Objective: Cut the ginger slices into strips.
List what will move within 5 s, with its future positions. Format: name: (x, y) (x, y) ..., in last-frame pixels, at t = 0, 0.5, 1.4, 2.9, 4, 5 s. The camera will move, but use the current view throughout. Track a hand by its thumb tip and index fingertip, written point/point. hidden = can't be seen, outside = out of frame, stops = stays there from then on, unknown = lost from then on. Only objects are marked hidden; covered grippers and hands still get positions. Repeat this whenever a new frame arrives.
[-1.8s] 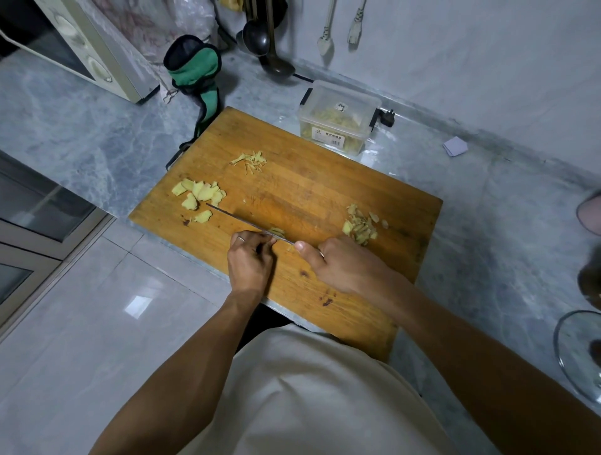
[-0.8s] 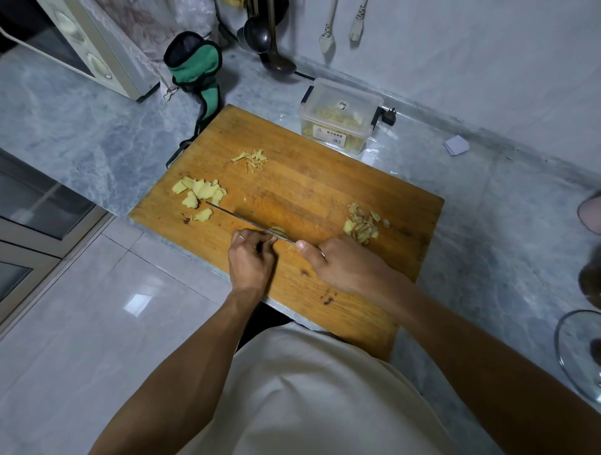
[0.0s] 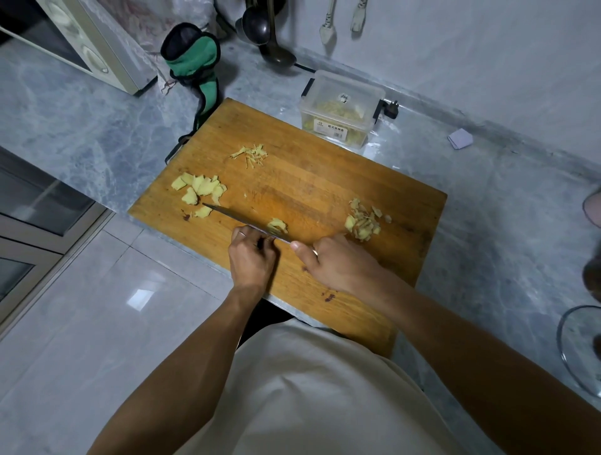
right hand: (292, 240)/(313, 265) (297, 235)/(331, 264) (297, 228)/(329, 265) (291, 240)/(318, 272) (287, 235)/(317, 276) (284, 239)/(312, 274)

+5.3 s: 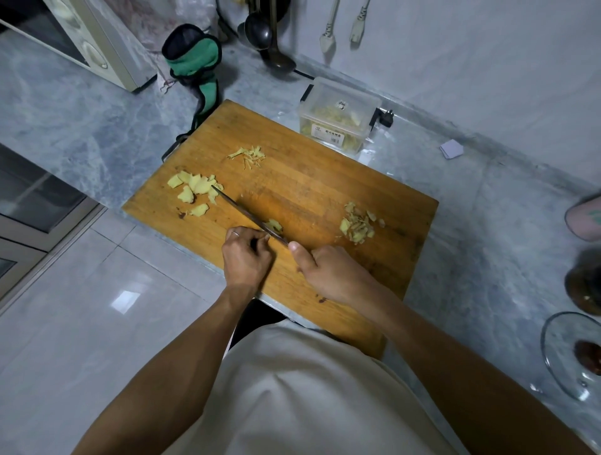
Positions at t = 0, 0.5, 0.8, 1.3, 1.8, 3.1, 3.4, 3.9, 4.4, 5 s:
right hand: (291, 240)/(320, 281) (281, 242)/(304, 280) (287, 245)/(312, 286) (280, 241)/(304, 282) (275, 239)/(297, 278) (274, 240)/(292, 284) (278, 242)/(298, 285) (273, 244)/(294, 288) (278, 247)/(297, 290) (281, 247)/(300, 289)

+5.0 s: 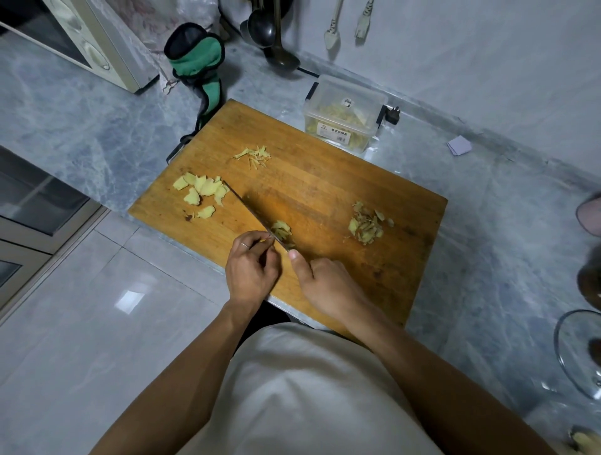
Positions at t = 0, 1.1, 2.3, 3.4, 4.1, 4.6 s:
cleaver with dark patterned blade: (259, 220) (278, 216) (264, 224) stops
left hand: (270, 250)/(273, 242) (271, 244)/(273, 239) (265, 262)/(270, 245) stops
right hand: (291, 249)/(311, 292) (309, 238)/(325, 281) (300, 250)/(323, 291) (290, 248)/(309, 292) (292, 250)/(312, 293) (293, 250)/(314, 295)

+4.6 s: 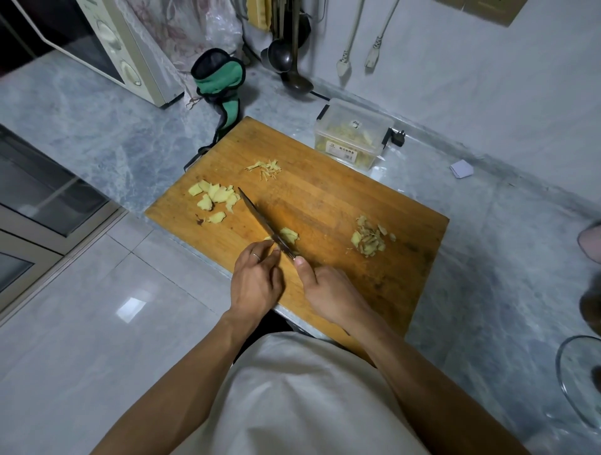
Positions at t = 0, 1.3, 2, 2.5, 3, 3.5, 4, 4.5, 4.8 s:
cleaver with dark patterned blade: (269, 228) (288, 263) (321, 213) (320, 197) (320, 186) (320, 165) (320, 183) (311, 194) (305, 218)
small stack of ginger slices: (288, 235) (286, 234) (289, 237) (293, 242) (281, 216) (275, 164) hidden hidden hidden
left hand: (273, 268)/(275, 255) (287, 240)/(284, 227) (266, 226)/(265, 228) (290, 254)/(296, 235) (274, 220)/(280, 215) (267, 168)/(273, 156) (259, 182)/(272, 180) (294, 264)/(289, 242) (253, 220)/(244, 203)
right hand: (296, 255)/(314, 299) (310, 289)/(343, 284) (343, 246)/(369, 271) (343, 234)/(368, 263) (345, 225)/(368, 255) (344, 202)/(365, 232) (346, 217)/(358, 252) (341, 228)/(353, 267) (345, 231)/(358, 272)

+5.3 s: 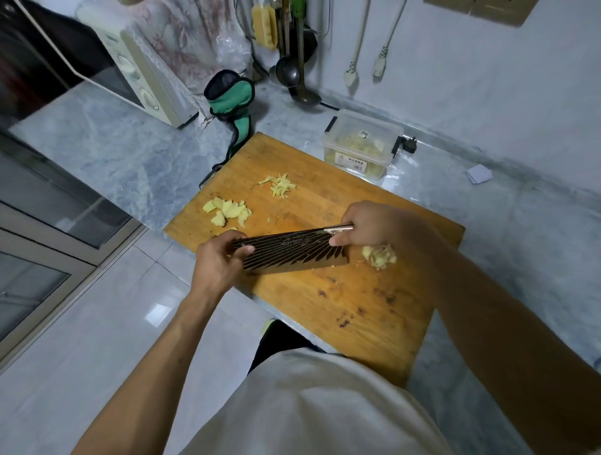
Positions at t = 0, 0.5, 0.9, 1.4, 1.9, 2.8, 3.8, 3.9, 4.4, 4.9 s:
cleaver with dark patterned blade: (293, 250) (297, 194) (308, 245) (301, 191) (297, 176) (284, 173) (312, 201) (312, 200) (306, 206) (307, 205)
ginger slice: (230, 232) (230, 232) (230, 232) (230, 232) (230, 232) (232, 232) (285, 246) stops
left hand: (251, 246)/(250, 243) (260, 191)/(259, 188) (267, 251)/(261, 251) (261, 192)/(259, 189) (256, 172)/(255, 171) (224, 238)/(228, 231) (282, 246)/(284, 252) (283, 246)/(285, 254) (225, 220)/(226, 219) (246, 212)/(251, 216)
right hand: (327, 239)/(343, 232) (331, 182)/(344, 180) (336, 224)/(352, 214) (327, 173)/(344, 171) (328, 163)/(346, 160) (316, 200)/(332, 209) (330, 246)/(339, 262) (331, 247)/(340, 262) (325, 251)/(334, 262) (324, 251)/(334, 264)

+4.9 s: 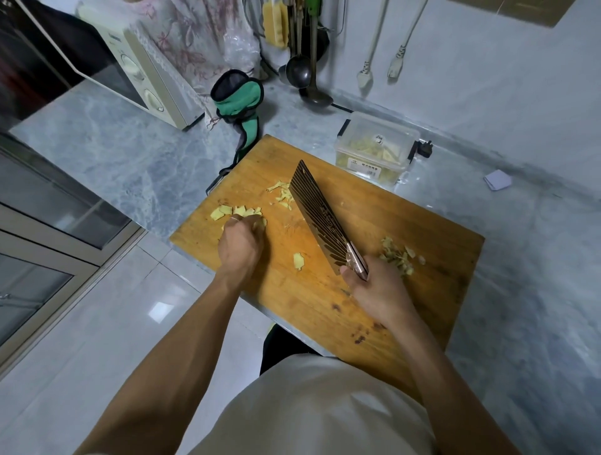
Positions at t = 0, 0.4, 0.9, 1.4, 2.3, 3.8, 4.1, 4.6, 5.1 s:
cleaver with dark patterned blade: (322, 217) (333, 222) (327, 227) (333, 227) (317, 251) (304, 251) (314, 245) (304, 249) (291, 261)
ginger slice: hidden (258, 227) (288, 261) (298, 259) stops
left hand: (256, 222)/(261, 225) (260, 228)/(258, 225) (285, 261)/(283, 256) (293, 257)/(296, 259) (303, 263)/(300, 270) (303, 266)/(306, 271) (288, 269)/(292, 261) (292, 273)/(300, 260) (285, 285)/(301, 270)
right hand: (340, 266)/(350, 280) (350, 270)/(359, 284) (346, 275)/(356, 290) (354, 276)/(364, 292) (345, 280)/(360, 302) (338, 272)/(365, 306) (349, 264)/(376, 295) (343, 268)/(366, 298) (332, 275)/(356, 307)

